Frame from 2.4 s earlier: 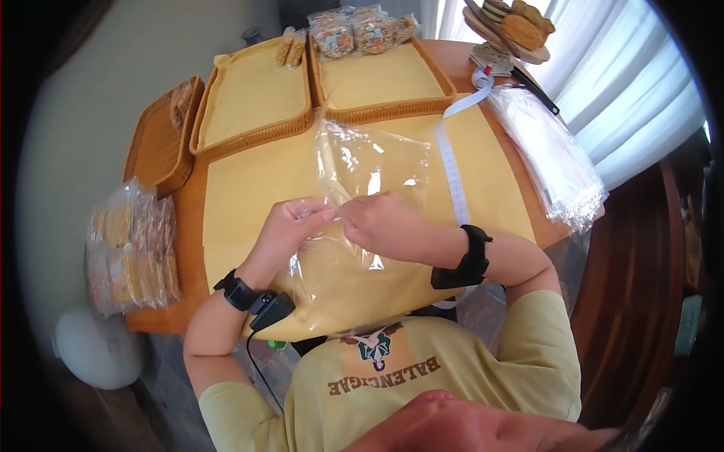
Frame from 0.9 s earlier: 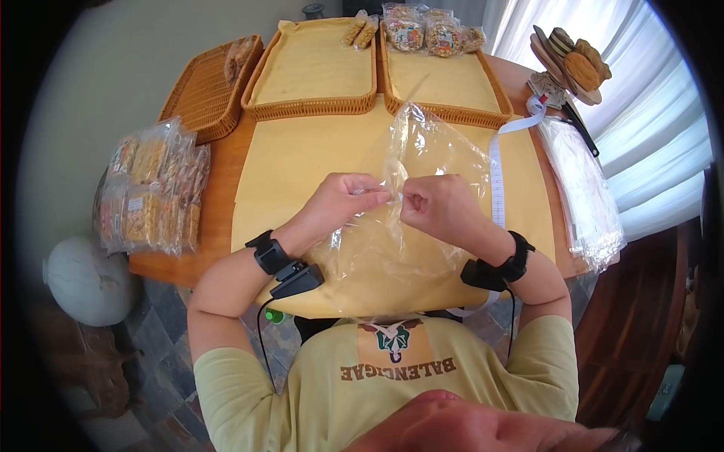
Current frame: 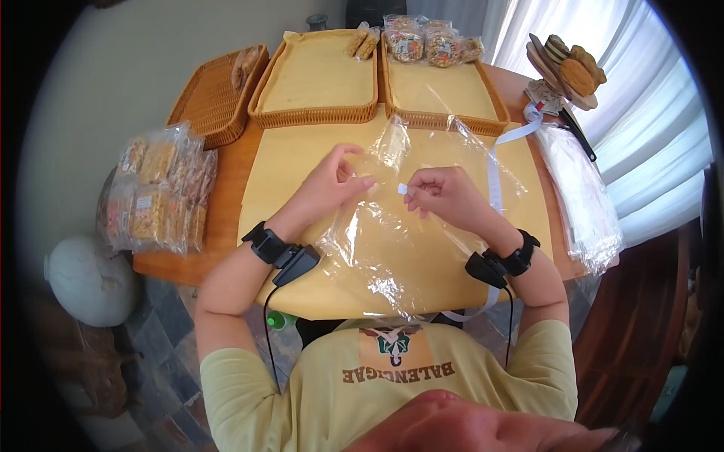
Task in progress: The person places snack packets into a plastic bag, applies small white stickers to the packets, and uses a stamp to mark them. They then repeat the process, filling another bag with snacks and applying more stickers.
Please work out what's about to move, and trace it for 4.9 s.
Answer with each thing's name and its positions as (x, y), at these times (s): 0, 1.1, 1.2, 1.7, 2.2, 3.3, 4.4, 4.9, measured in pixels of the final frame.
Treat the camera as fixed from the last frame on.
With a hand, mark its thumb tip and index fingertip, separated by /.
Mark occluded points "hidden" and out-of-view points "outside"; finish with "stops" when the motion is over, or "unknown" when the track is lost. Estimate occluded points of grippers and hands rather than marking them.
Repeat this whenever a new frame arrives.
clear plastic bag: (419, 209) (431, 210) (432, 213) (435, 221) (407, 218) (410, 198) (372, 167) (376, 171)
small white sticker: (403, 189) (372, 204) (372, 204) (370, 202) (365, 201) hidden (365, 172) (364, 174)
left hand: (369, 178)/(361, 163) (374, 200)/(372, 203) (373, 200)/(371, 203) (371, 194)/(369, 198) (366, 196)/(363, 198) (362, 201)/(357, 200) (359, 184)/(358, 173) (356, 185)/(358, 179)
right hand: (409, 193)/(409, 198) (512, 257)/(497, 248) (513, 261)/(498, 247) (480, 290)/(457, 280) (459, 215)/(435, 209) (419, 199)/(404, 193) (399, 189)/(374, 180) (394, 199)/(371, 183)

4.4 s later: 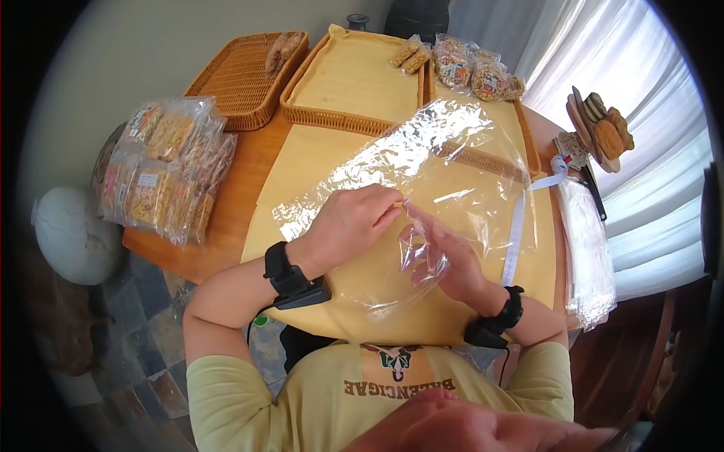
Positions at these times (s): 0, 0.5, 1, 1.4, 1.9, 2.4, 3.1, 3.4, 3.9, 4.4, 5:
clear plastic bag: (413, 198) (417, 203) (419, 217) (417, 215) (416, 214) (421, 218) (423, 217) (426, 218) (433, 218) (420, 223) (417, 224)
small white sticker: (405, 202) (405, 204) (404, 205) (404, 207) hidden hidden hidden hidden (401, 209) (401, 212) (324, 123)
left hand: (397, 213)/(398, 201) (394, 215)/(398, 208) (386, 199)/(388, 192) (395, 211)/(399, 202) (393, 211)/(396, 205) (391, 205)/(396, 200) (377, 182)/(371, 174) (389, 199)/(387, 193) (397, 211)/(395, 207) (397, 221)/(402, 214) (323, 124)/(333, 133)
right hand: (438, 229)/(408, 209) (431, 237)/(406, 213) (428, 240)/(403, 215) (431, 238)/(408, 212) (428, 242)/(405, 214) (428, 243)/(404, 214) (433, 246)/(411, 212) (427, 252)/(402, 219) (449, 235)/(403, 220) (457, 239)/(406, 214) (459, 262)/(420, 235)

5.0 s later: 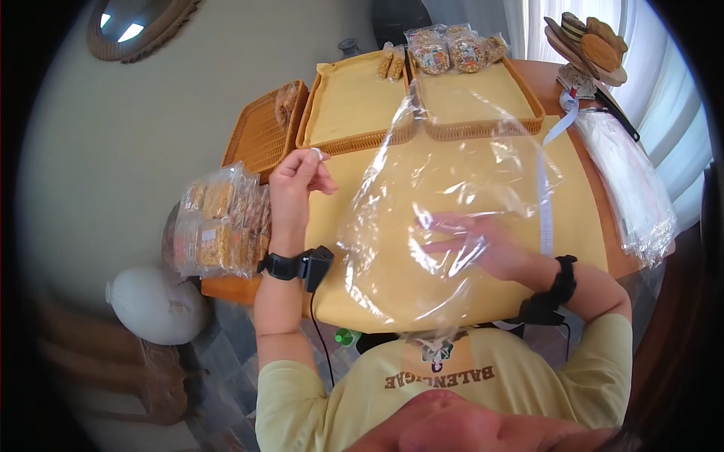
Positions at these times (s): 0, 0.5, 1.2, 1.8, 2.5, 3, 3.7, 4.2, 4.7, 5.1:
clear plastic bag: (439, 209) (506, 178) (497, 182) stops
small white sticker: (317, 154) (309, 309) (299, 332) hidden hidden hidden (363, 305) (365, 305) (344, 287) hidden
large yellow paper sheet: (455, 226) (455, 226) (455, 226) (429, 202) (417, 222) (418, 211) (416, 200) (415, 202) (454, 226) (454, 226)
left hand: (316, 155)/(327, 159) (305, 312)/(308, 312) (295, 333)/(303, 327) (325, 296)/(321, 298) (351, 297)/(347, 289) (351, 292)/(346, 286) (356, 305)/(354, 305) (360, 310)/(358, 302) (343, 297)/(341, 294) (343, 312)/(344, 298)
right hand: (464, 229)/(429, 216) (593, 169)/(583, 187) (423, 345)/(370, 322) (429, 292)/(402, 270) (425, 296)/(405, 277) (414, 323)/(394, 315) (371, 307)/(369, 302) (371, 307)/(370, 300) (400, 336)/(388, 326) (427, 375)/(411, 369)

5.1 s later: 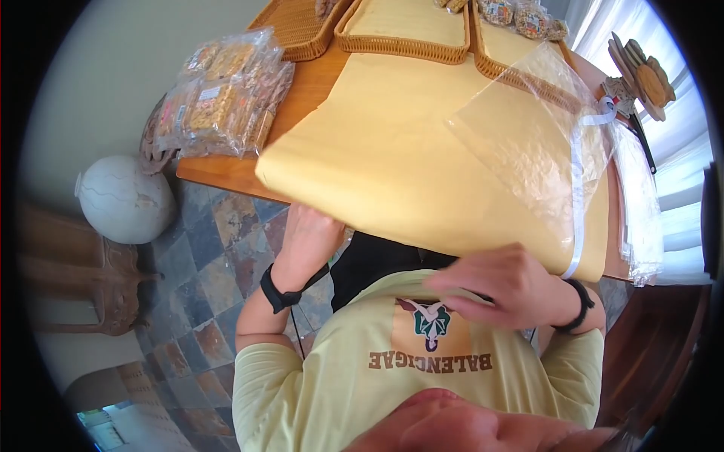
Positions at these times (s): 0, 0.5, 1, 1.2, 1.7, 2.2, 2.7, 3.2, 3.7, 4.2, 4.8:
clear plastic bag: (532, 133) (536, 126) (546, 112) (547, 108) (650, 159) (577, 170) (556, 164) (547, 163) (548, 158) (545, 164) (545, 164)
snack packet with pink label: (325, 3) (325, 3) (325, 3) (325, 3) (325, 3) (325, 3) (325, 3) (325, 3) outside outside outside
left hand: (346, 211)/(352, 195) (347, 306)/(361, 290) (456, 166)/(499, 125) (505, 133)/(548, 92) (612, 150)/(628, 121) (544, 148)/(537, 156) (499, 142)/(495, 162) (484, 162)/(468, 177) outside outside outside
right hand: (451, 300)/(437, 287) (532, 210)/(537, 176) (559, 174)/(558, 173) (596, 162)/(594, 160) unknown

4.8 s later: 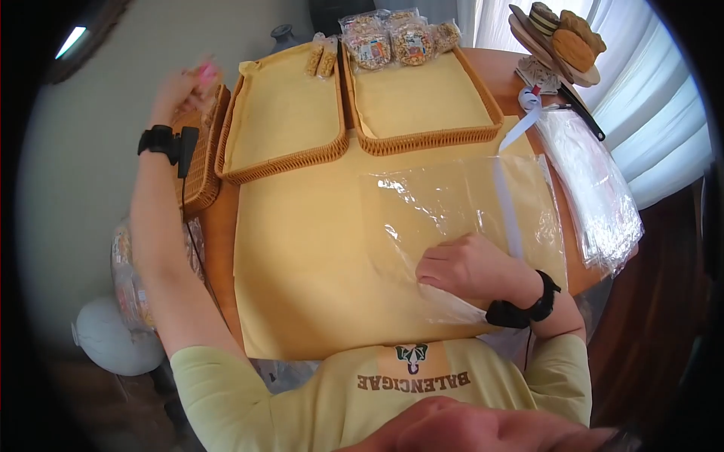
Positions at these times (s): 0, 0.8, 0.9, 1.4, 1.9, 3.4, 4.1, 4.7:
clear plastic bag: (466, 232) (505, 247) (508, 246) (513, 250) (512, 249) (465, 240) (500, 259) (521, 246)
snack packet with pink label: (204, 81) (456, 224) (479, 222) (528, 204) (530, 194) stops
brown snack packet with barcode label: (210, 102) (210, 102) (210, 102) hidden hidden (192, 92) (421, 266) (521, 244)
left hand: (201, 76)/(197, 82) (445, 213)/(447, 206) (473, 218)/(475, 206) (501, 202)/(508, 182) (493, 256)/(524, 242) (202, 80)/(193, 91) (417, 257)/(418, 256) (523, 236)/(527, 219)
right hand: (427, 281)/(436, 276) (438, 313)/(441, 311) (437, 318)/(440, 313) (440, 317)/(442, 310) (439, 313)/(445, 305) (453, 300)/(450, 294) (449, 309)/(446, 303) (440, 318)/(451, 313)

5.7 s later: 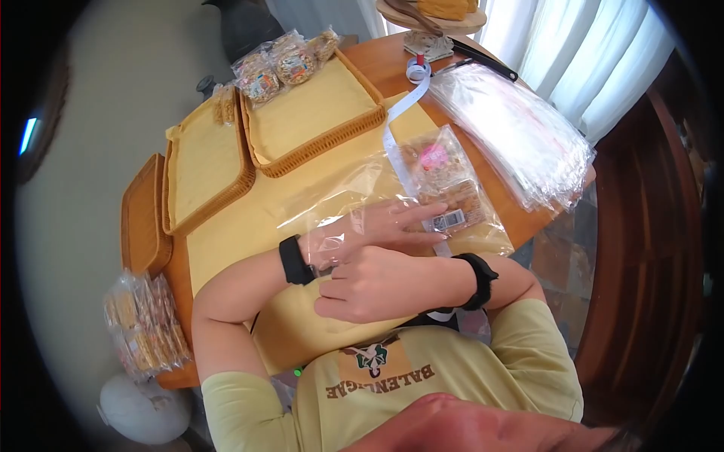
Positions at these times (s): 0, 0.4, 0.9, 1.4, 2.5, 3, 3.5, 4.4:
clear plastic bag: (396, 220) (384, 226) (370, 217) (373, 221) (427, 251) (434, 243) (441, 241) (419, 256)
yellow snack packet with white label: (218, 106) (218, 106) (218, 108) (195, 132) (409, 260) (466, 253) (475, 264) (491, 263)
left hand: (408, 249)/(445, 233) (313, 251)/(335, 238) (220, 90)/(221, 78) (193, 121)/(183, 114) (382, 251)/(388, 210) (433, 266)/(452, 242) (431, 266)/(480, 261) (439, 261)/(476, 251)
right hand: (345, 303)/(351, 298) (350, 297)/(344, 292) (347, 290)/(343, 285) (347, 289)/(345, 283) (378, 352)/(352, 335) (384, 328)/(366, 314) (385, 341)/(362, 332) (484, 258)/(501, 204)

